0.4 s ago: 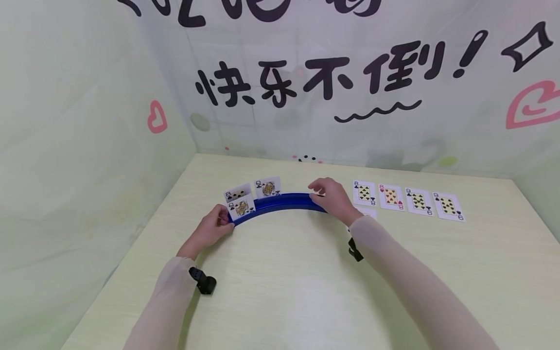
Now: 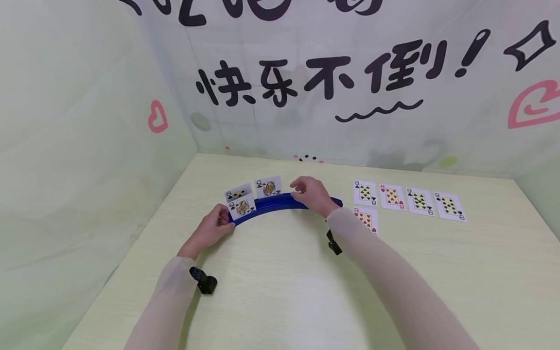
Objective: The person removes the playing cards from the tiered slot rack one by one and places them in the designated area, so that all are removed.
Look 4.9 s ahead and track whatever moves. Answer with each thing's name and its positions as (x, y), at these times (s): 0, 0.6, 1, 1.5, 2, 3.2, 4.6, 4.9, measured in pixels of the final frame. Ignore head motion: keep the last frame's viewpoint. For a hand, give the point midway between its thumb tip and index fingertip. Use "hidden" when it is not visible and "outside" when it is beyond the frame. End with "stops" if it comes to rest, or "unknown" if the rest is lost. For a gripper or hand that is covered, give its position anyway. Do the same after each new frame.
queen of clubs playing card: (270, 188) (270, 188) (270, 189) (271, 189) (282, 186) (348, 185) (397, 225) (397, 227)
right hand: (282, 190) (271, 194) (271, 194) (273, 193) (284, 190) (350, 199) (400, 235) (399, 238)

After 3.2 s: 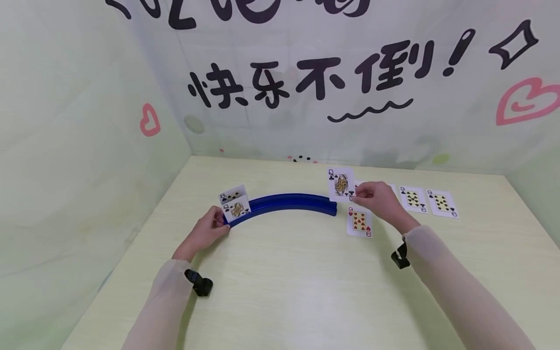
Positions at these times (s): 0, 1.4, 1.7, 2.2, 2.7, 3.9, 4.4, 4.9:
queen of clubs playing card: (341, 185) (390, 223) stops
right hand: (343, 198) (393, 233) (393, 235) (393, 235) (382, 227) (281, 208) (254, 210) (243, 211)

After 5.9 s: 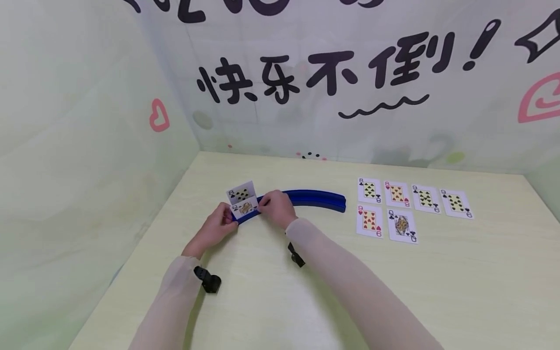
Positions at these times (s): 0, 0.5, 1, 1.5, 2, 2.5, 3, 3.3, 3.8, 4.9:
queen of spades playing card: (246, 207) (254, 202) (273, 193) (313, 181) (370, 176) (420, 187) (446, 208) (448, 221) (438, 230) (436, 230)
right hand: (249, 208) (257, 204) (275, 200) (315, 193) (370, 191) (420, 203) (447, 222) (449, 233) (442, 239) (438, 237)

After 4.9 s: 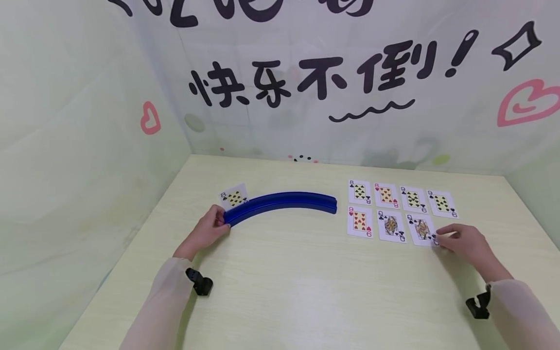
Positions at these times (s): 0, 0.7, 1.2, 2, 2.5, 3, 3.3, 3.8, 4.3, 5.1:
eight of spades playing card: (235, 198) (235, 198) (235, 198) (235, 198) (235, 198) (235, 198) (234, 199) (235, 201) (239, 200) (260, 186)
right hand: (425, 236) (372, 221) (334, 212) (279, 197) (251, 199) (240, 200) (239, 201) (238, 200) (240, 200) (262, 189)

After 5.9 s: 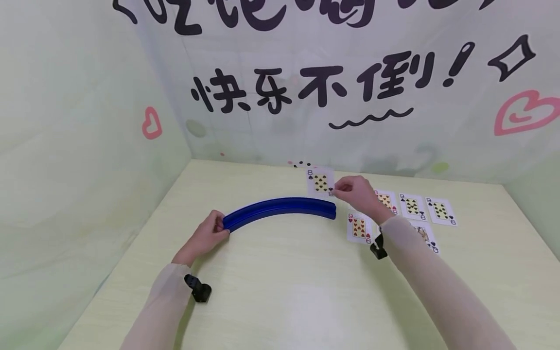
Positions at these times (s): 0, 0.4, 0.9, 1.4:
eight of spades playing card: (321, 183) (351, 185) (398, 192) (436, 207)
right hand: (321, 192) (353, 195) (399, 203) (438, 215)

